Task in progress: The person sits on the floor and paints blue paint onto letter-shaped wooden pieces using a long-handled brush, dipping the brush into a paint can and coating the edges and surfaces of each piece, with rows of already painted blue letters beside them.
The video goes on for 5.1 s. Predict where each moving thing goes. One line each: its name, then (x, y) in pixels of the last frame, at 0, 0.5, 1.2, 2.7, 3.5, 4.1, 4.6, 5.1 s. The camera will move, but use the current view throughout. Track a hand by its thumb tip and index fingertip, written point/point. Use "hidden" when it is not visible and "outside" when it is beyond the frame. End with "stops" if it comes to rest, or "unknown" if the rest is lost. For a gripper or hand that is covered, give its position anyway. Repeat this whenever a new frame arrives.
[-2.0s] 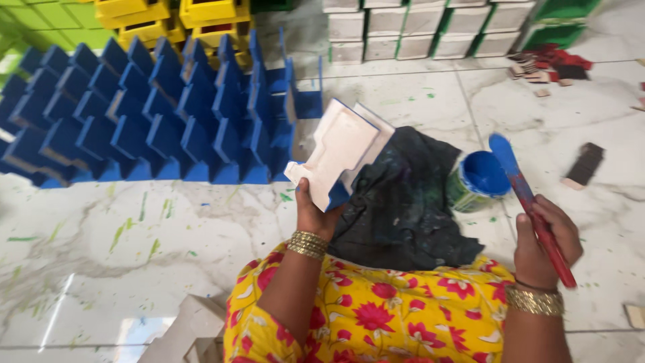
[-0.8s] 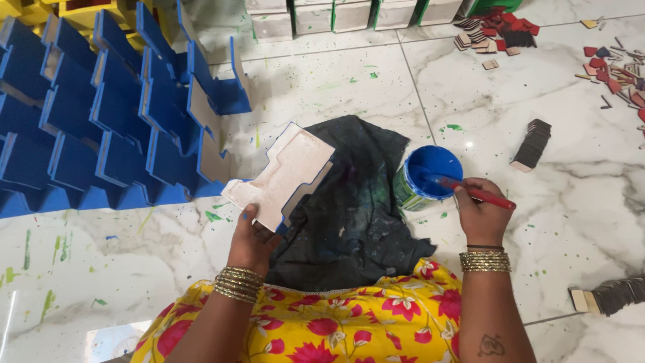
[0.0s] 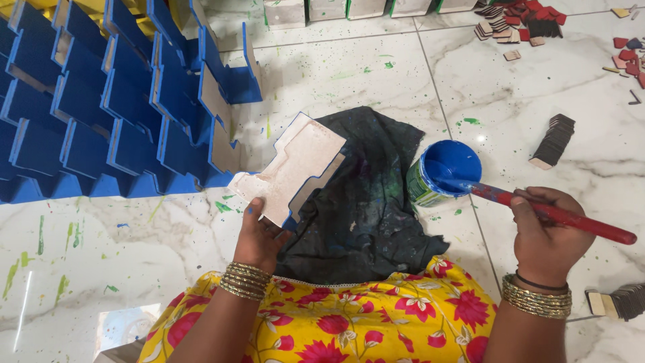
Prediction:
white wooden piece with blue edges: (293, 168) (292, 169) (289, 164) (292, 146) (296, 138) (299, 140) (297, 140) (303, 153)
long red-handled paintbrush: (534, 209) (542, 207) (545, 202) (499, 189) (400, 207) (378, 251) (346, 246) (367, 264)
left hand: (256, 201)/(267, 198) (256, 201)/(269, 200) (253, 198)/(268, 199) (259, 172)/(284, 175) (256, 167)/(275, 165) (252, 168)/(272, 166) (241, 169)/(268, 164) (243, 183)/(274, 172)
right hand: (518, 199)/(528, 197) (534, 199)/(540, 198) (534, 192)/(538, 196) (535, 190)/(517, 190) (433, 209)/(421, 205) (378, 258)/(386, 249) (334, 249)/(336, 240) (354, 266)/(356, 258)

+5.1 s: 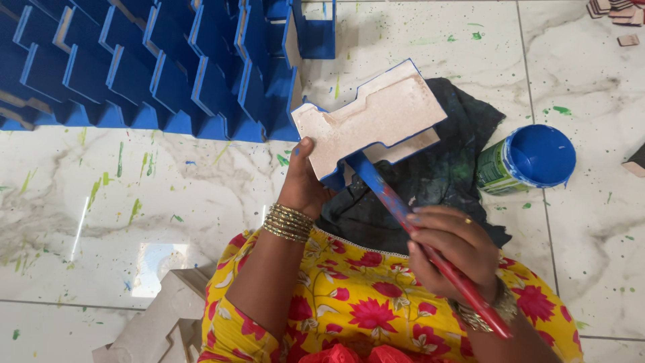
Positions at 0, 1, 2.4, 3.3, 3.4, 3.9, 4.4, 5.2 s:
white wooden piece with blue edges: (369, 119) (384, 134) (365, 114) (367, 114) (358, 110) (358, 107) (358, 108) (368, 113)
long red-handled paintbrush: (425, 240) (412, 240) (413, 248) (406, 241) (414, 254) (427, 266) (434, 271) (433, 248)
left hand: (308, 139)/(333, 134) (315, 147)/(339, 136) (304, 137)/(325, 129) (305, 142)/(321, 138) (300, 138)/(319, 137) (303, 136)/(319, 134) (302, 139)/(315, 135) (312, 141)/(327, 140)
right hand: (410, 239)/(415, 231) (392, 232)/(401, 225) (402, 251)/(408, 243) (397, 245)/(401, 236) (407, 258)/(411, 250) (417, 269)/(417, 261) (423, 272)/(422, 262) (419, 246)/(422, 240)

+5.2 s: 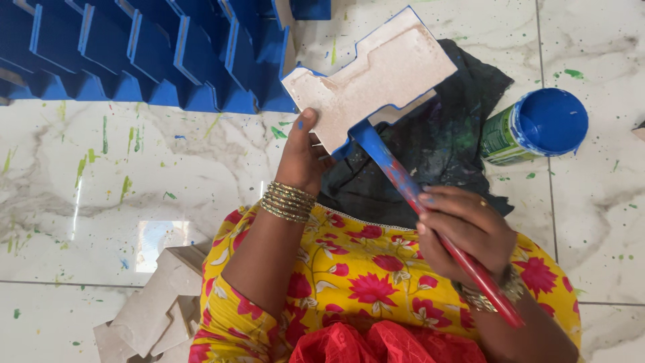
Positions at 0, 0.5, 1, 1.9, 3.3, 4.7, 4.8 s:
white wooden piece with blue edges: (368, 81) (371, 86) (362, 78) (376, 87) (384, 96) stops
long red-handled paintbrush: (435, 221) (415, 211) (450, 226) (431, 213) (425, 226) (500, 263) (485, 244)
left hand: (308, 112)/(324, 111) (309, 117)/(322, 113) (301, 112)/(317, 109) (314, 117)/(327, 115) (314, 115)/(343, 114) (313, 114)/(333, 110) (314, 114)/(336, 112)
right hand: (421, 219)/(424, 214) (399, 212)/(402, 207) (437, 227)/(444, 219) (417, 210)/(421, 204) (405, 223)/(412, 213) (477, 253)/(484, 245) (461, 234)/(471, 227)

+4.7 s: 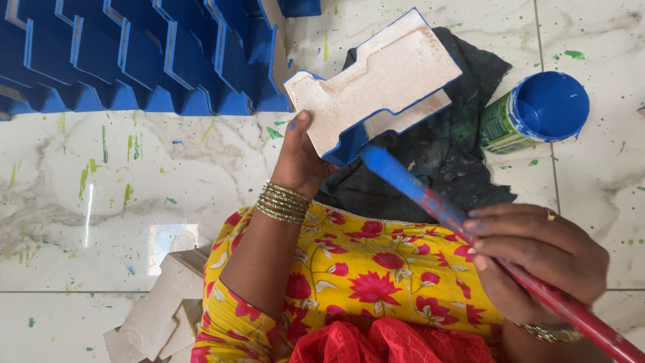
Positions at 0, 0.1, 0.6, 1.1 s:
white wooden piece with blue edges: (373, 86) (375, 88) (374, 89) (353, 82)
long red-handled paintbrush: (501, 254) (485, 235) (456, 218) (528, 218)
left hand: (307, 111)/(328, 107) (308, 112)/(332, 108) (311, 115)/(331, 117) (299, 111)/(315, 115)
right hand: (478, 246)/(484, 237) (461, 226)/(470, 219) (438, 208)/(442, 204) (512, 201)/(519, 195)

